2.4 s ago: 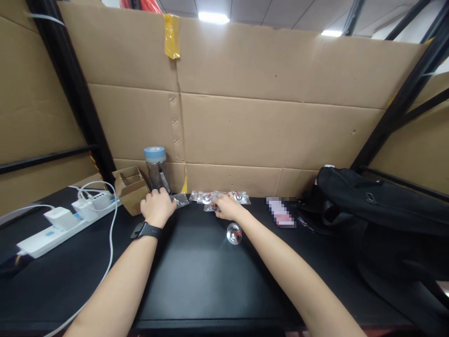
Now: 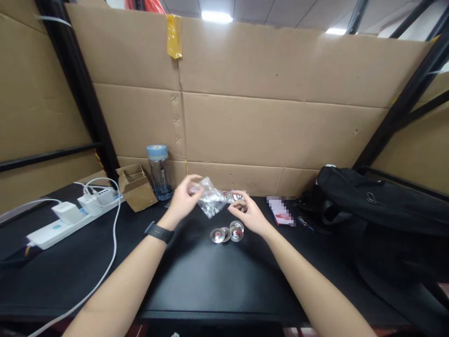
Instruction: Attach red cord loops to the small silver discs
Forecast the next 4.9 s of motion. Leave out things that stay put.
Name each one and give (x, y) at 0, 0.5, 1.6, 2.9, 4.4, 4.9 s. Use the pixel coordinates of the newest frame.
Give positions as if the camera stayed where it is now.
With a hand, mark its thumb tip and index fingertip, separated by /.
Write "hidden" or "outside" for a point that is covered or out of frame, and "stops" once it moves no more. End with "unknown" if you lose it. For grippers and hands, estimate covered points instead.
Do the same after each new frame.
small clear plastic bag: (210, 198) (182, 199) (177, 196) stops
left hand: (202, 190)/(201, 180) (177, 200)/(175, 201) (198, 207)/(190, 211) (185, 194)/(187, 193) (189, 204)/(186, 200) (212, 206)/(215, 201)
right hand: (231, 209)/(232, 195) (233, 211)/(231, 198) (237, 212)/(232, 203) (243, 208)/(241, 194) (245, 205)/(243, 190) (238, 201)/(238, 197)

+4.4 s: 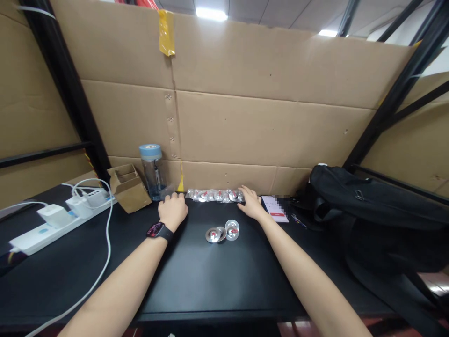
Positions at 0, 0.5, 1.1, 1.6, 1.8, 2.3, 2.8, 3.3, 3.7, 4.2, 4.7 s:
small clear plastic bag: (236, 196) (234, 195) (227, 212) (225, 212) (226, 212) (226, 208) (221, 218) (221, 210) (221, 214) (224, 218) (177, 194)
left hand: (185, 203)/(182, 199) (208, 205)/(210, 201) (224, 216)/(223, 208) (219, 211)/(217, 205) (217, 219)/(217, 205) (224, 211)/(222, 204) (222, 209)/(218, 198) (215, 202)/(211, 194) (214, 201)/(213, 187) (221, 219)/(222, 199) (172, 192)/(174, 181)
right hand: (241, 204)/(239, 189) (234, 200)/(234, 196) (231, 206)/(228, 210) (229, 210)/(230, 205) (234, 207)/(234, 205) (236, 201)/(238, 196) (229, 213)/(232, 194) (230, 215)/(232, 203) (229, 219)/(225, 196) stops

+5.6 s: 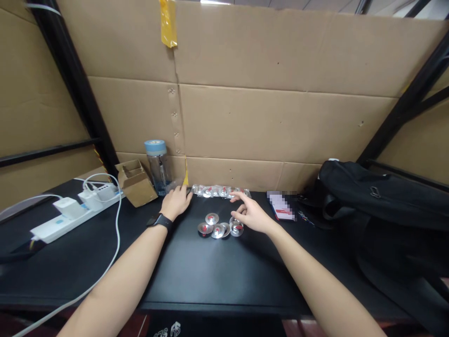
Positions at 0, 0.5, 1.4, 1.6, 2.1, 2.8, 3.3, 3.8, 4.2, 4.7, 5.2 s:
small clear plastic bag: hidden (234, 193) (222, 205) (228, 206) (226, 216) (226, 218) (226, 220) (221, 211) (222, 198) (172, 185) hidden
left hand: (191, 193)/(186, 189) (195, 195)/(193, 188) (220, 203)/(216, 187) (224, 214)/(225, 194) (226, 206)/(232, 201) (222, 200)/(224, 192) (225, 217)/(228, 199) (217, 195)/(221, 189) (222, 209)/(231, 205) (184, 193)/(184, 193) (199, 198)/(201, 188)
right hand: (234, 213)/(229, 195) (234, 198)/(231, 186) (227, 196)/(226, 196) (234, 199)/(234, 204) (231, 202)/(227, 206) (235, 195)/(231, 196) (231, 217)/(228, 199) (231, 212)/(230, 207) (231, 203)/(228, 193) (232, 205)/(230, 195) (233, 205)/(230, 197)

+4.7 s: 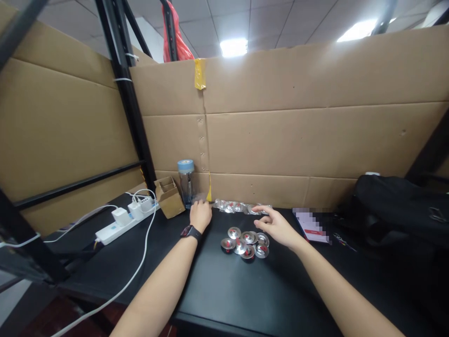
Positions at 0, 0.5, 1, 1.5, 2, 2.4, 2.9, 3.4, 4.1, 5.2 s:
small clear plastic bag: (220, 205) (220, 205) (231, 210) (253, 219) (258, 223) (255, 212) (258, 221) (263, 211) (208, 203) hidden
left hand: (209, 207)/(208, 208) (223, 213)/(225, 204) (232, 218)/(234, 212) (243, 214)/(245, 214) (246, 213)/(246, 210) (246, 214)/(240, 201) (244, 213)/(237, 206) (252, 230)/(259, 222) (217, 209)/(211, 207) (237, 219)/(237, 209)
right hand: (256, 222)/(254, 212) (257, 223)/(254, 214) (257, 225)/(253, 216) (255, 223)/(253, 215) (253, 232)/(251, 225) (253, 221)/(253, 223) (257, 218)/(257, 216) (257, 216)/(254, 204) (259, 216)/(258, 208) (258, 222)/(254, 214)

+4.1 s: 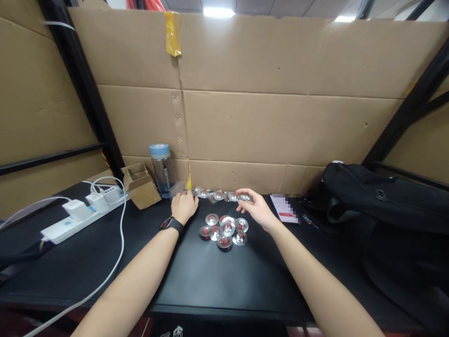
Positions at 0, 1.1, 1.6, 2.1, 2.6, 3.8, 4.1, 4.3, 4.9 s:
small clear plastic bag: (216, 196) (212, 198) (212, 199) (216, 203) (231, 211) (230, 204) (231, 200) (233, 197) (183, 186)
left hand: (196, 197)/(190, 194) (217, 205)/(217, 196) (210, 202)/(212, 199) (211, 193)/(215, 192) (226, 204)/(227, 199) (225, 207)/(229, 191) (222, 204)/(222, 183) (230, 221)/(235, 206) (190, 196)/(193, 192)
right hand: (238, 201)/(237, 195) (236, 208)/(234, 200) (235, 210)/(234, 196) (235, 210)/(233, 194) (237, 199)/(235, 204) (236, 207)/(233, 193) (238, 206)/(238, 184) (238, 204)/(239, 186) (240, 201)/(241, 187)

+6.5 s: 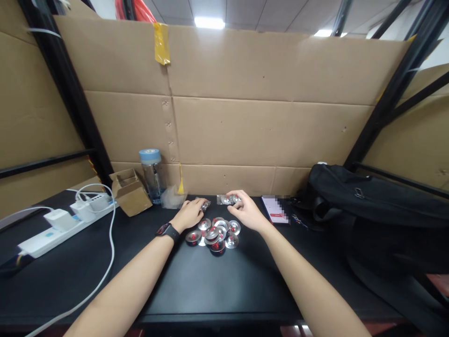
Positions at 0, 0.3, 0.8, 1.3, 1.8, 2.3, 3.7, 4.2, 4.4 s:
small clear plastic bag: (203, 204) (203, 206) (200, 205) (213, 205) (219, 208) (219, 202) (181, 191) (175, 194) (175, 194)
left hand: (200, 211)/(208, 201) (201, 212)/(206, 202) (197, 206)/(201, 202) (209, 200)/(209, 194) (217, 204)/(213, 193) (215, 204)/(216, 204) (185, 200)/(192, 193) (192, 204)/(186, 203) (193, 204)/(187, 204)

